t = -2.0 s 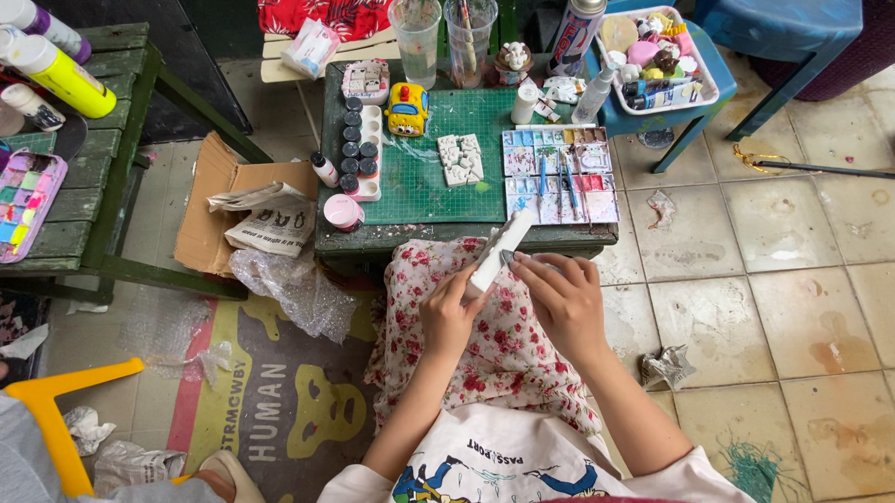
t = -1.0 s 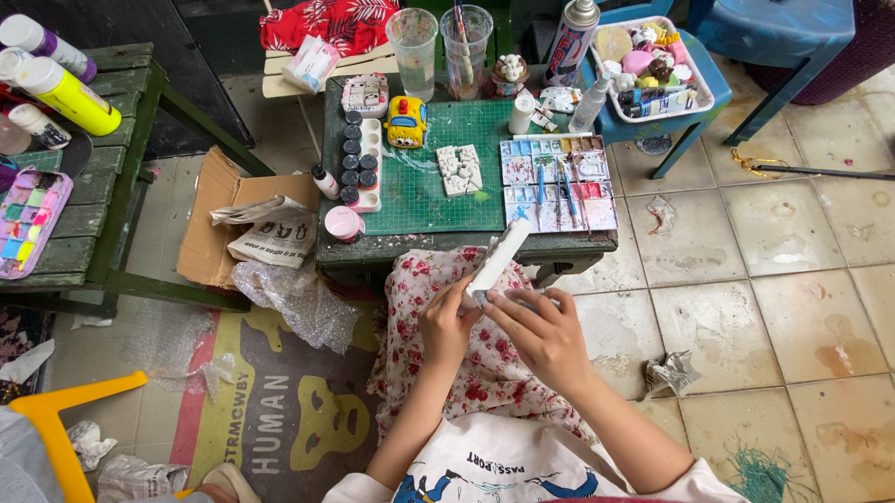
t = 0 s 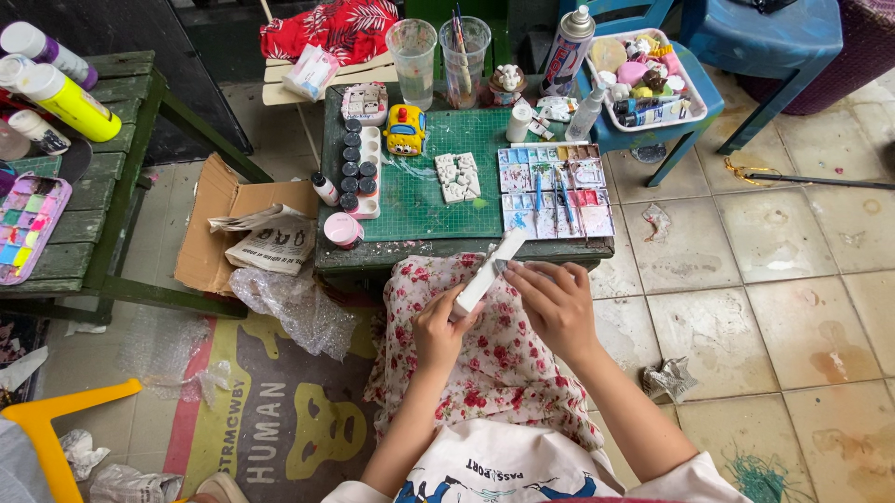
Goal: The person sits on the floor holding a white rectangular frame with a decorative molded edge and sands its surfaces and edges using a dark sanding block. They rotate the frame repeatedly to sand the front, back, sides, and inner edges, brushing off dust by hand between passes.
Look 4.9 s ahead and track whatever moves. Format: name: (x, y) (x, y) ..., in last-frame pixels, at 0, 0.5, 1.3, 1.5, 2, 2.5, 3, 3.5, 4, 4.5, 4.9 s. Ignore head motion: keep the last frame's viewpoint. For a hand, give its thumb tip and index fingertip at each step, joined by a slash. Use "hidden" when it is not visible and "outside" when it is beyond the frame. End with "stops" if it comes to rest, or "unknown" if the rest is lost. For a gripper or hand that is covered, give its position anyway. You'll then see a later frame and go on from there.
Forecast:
white plaster frame with molded edge: (491, 271) (490, 271) (493, 268) (494, 269) (494, 271) (493, 273) (488, 268) (493, 276) (510, 269) (497, 248) (470, 282)
dark gray folded sandpaper: (502, 267) (512, 255) (478, 306) (475, 307) (496, 285) (494, 327) (491, 373) stops
left hand: (483, 302)/(466, 284) (486, 302)/(467, 286) (483, 298)/(469, 282) (481, 305)/(467, 284) (483, 303)/(466, 287) (479, 300)/(464, 282) (471, 297)/(460, 276) (480, 301)/(466, 283) (488, 318)/(464, 253) (423, 248)/(437, 204) (410, 255)/(452, 214)
right hand: (528, 280)/(515, 263) (532, 267)/(519, 249) (504, 322)/(489, 301) (502, 327)/(487, 304) (516, 298)/(504, 279) (553, 275)/(545, 256) (484, 358)/(479, 304) (534, 257)/(537, 214) (555, 267)/(552, 213) (508, 277)/(512, 249) (503, 284)/(478, 255)

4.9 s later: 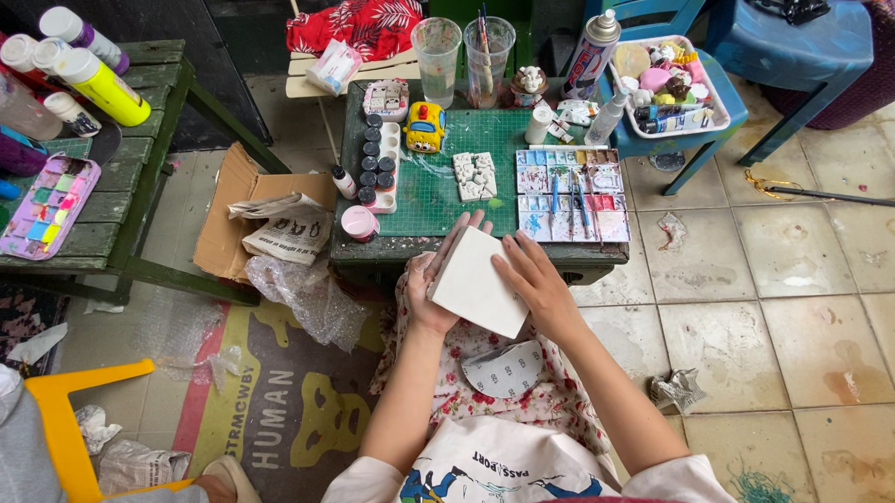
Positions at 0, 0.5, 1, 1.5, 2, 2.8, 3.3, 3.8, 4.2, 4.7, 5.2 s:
white plaster frame with molded edge: (482, 281) (468, 276) (475, 283) (480, 280) (487, 294) (475, 280) (469, 273) (465, 267) (448, 270) (442, 269) (491, 261)
dark gray folded sandpaper: (502, 369) (502, 369) (502, 369) (502, 369) (502, 369) (502, 369) (502, 369) (502, 369) (494, 368) (490, 365) (535, 341)
left hand: (425, 251)/(468, 212) (421, 260)/(459, 216) (452, 311)/(477, 224) (471, 318)/(484, 232) (452, 285)/(483, 231) (420, 236)/(480, 216) (403, 246)/(457, 208) (398, 248)/(446, 209) (385, 270)/(428, 249) (467, 250)/(414, 212) (524, 284)/(468, 222)
right hand: (515, 284)/(491, 255) (470, 342)/(482, 269) (497, 345)/(491, 290) (505, 316)/(505, 271) (507, 308)/(500, 270) (538, 345)/(546, 335) (521, 351)/(519, 336) (506, 360)/(514, 335) (499, 406)/(485, 352) (493, 407)/(474, 319) (541, 357)/(545, 332)

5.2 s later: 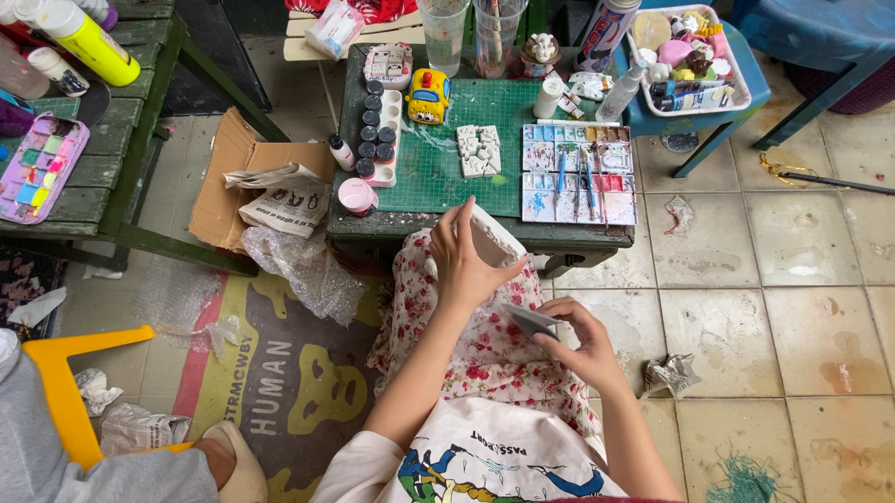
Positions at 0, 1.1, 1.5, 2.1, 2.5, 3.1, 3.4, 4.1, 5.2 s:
white plaster frame with molded edge: (492, 240) (476, 280) stops
dark gray folded sandpaper: (533, 323) (578, 289) (578, 295) (587, 300) (552, 279) (540, 272) (533, 281) (533, 338) (604, 292)
left hand: (525, 264)/(469, 199) (486, 262)/(464, 247) (485, 260)/(466, 243) (457, 232)/(471, 230) (459, 232)/(463, 228) (459, 238)/(455, 227) (457, 238)/(453, 225) (456, 233)/(453, 226) (452, 228)/(453, 221)
right hand: (538, 338)/(544, 314) (584, 284)/(569, 266) (580, 289)/(573, 277) (577, 298)/(584, 272) (564, 289)/(551, 267) (552, 287)/(535, 262) (549, 293)/(529, 271) (538, 343)/(541, 318) (599, 279)/(605, 275)

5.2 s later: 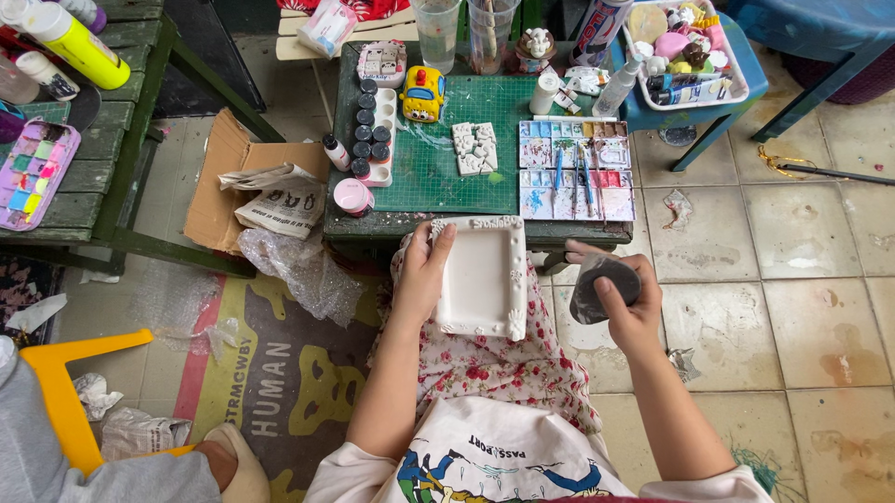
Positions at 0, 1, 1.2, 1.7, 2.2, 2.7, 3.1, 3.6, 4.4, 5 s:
white plaster frame with molded edge: (477, 277) (468, 247) (453, 245) (442, 245) (442, 245) (441, 243) (440, 241) (451, 243) (449, 240) (459, 234)
dark gray folded sandpaper: (603, 289) (576, 323) (590, 322) (549, 309) (546, 305) (537, 301) (556, 297) (549, 289) (517, 296) (542, 304)
left hand: (450, 228)/(451, 220) (427, 246)/(452, 229) (415, 259)/(400, 210) (407, 267)/(382, 206) (407, 264)/(384, 208) (405, 258)/(387, 206) (398, 250)/(420, 223) (406, 243)/(431, 225) (409, 242)/(430, 224) (415, 240)/(436, 219)
right hand: (598, 277)/(604, 273) (592, 310)/(570, 278) (583, 315)/(602, 291) (552, 319)/(549, 298) (538, 322)/(541, 296) (537, 317)/(538, 292) (548, 309)/(552, 288) (540, 302)/(542, 278) (508, 305)/(506, 285) (530, 295)/(530, 280)

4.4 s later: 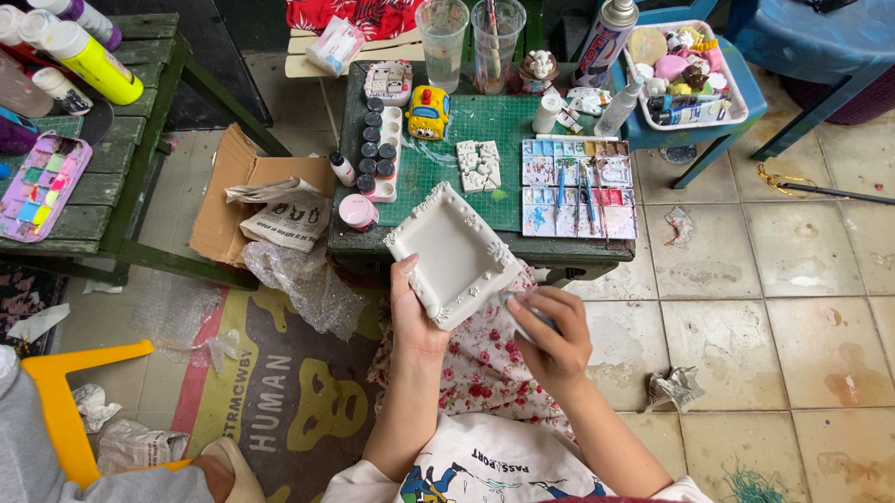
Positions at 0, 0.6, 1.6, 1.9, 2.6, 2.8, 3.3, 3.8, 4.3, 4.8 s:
white plaster frame with molded edge: (452, 256) (462, 249) (457, 247) (457, 246) (464, 241) (467, 242) (470, 244) (463, 247) stops
dark gray folded sandpaper: (520, 313) (545, 321) (497, 338) (493, 343) (475, 353) (485, 345) (478, 350) (566, 306) (518, 323) (509, 313)
left hand: (412, 258)/(433, 239) (419, 255)/(439, 235) (418, 255)/(437, 233) (418, 255)/(442, 235) (417, 246)/(449, 229) (421, 244)/(459, 230) stops
right hand: (511, 322)/(509, 302) (533, 312)/(533, 297) (502, 344)/(494, 320) (495, 353)/(489, 332) (485, 361)/(476, 343) (499, 353)/(494, 338) (502, 365)/(491, 354) (573, 309)/(569, 293) (525, 345)/(523, 326) (510, 334)/(511, 313)

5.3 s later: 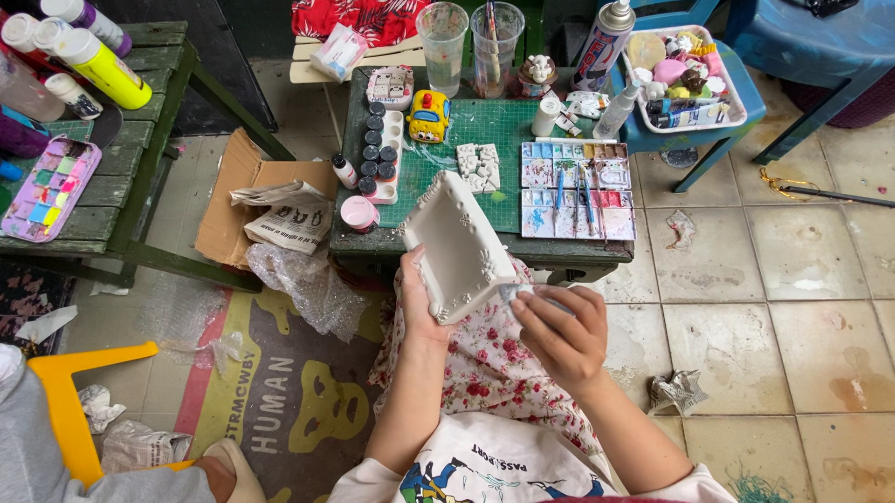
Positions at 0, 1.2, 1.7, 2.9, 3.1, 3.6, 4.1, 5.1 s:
white plaster frame with molded edge: (457, 247) (454, 245) (465, 253) (461, 248) (462, 249) (479, 254) (472, 258) (443, 251)
dark gray folded sandpaper: (517, 298) (501, 304) (528, 311) (578, 306) (579, 312) (541, 314) (532, 314) (584, 315)
left hand: (418, 248)/(445, 236) (419, 245)/(447, 236) (424, 246)/(459, 234) (418, 254)/(429, 239) (420, 258)/(418, 236) (427, 255)/(454, 233) (407, 261)/(467, 211) (413, 238)/(438, 231)
right hand: (513, 323)/(513, 301) (504, 326)/(504, 311) (538, 336)/(526, 323) (591, 308)/(596, 293) (594, 302)/(600, 286) (574, 293)/(569, 280) (561, 295)/(556, 277) (606, 292)/(598, 275)

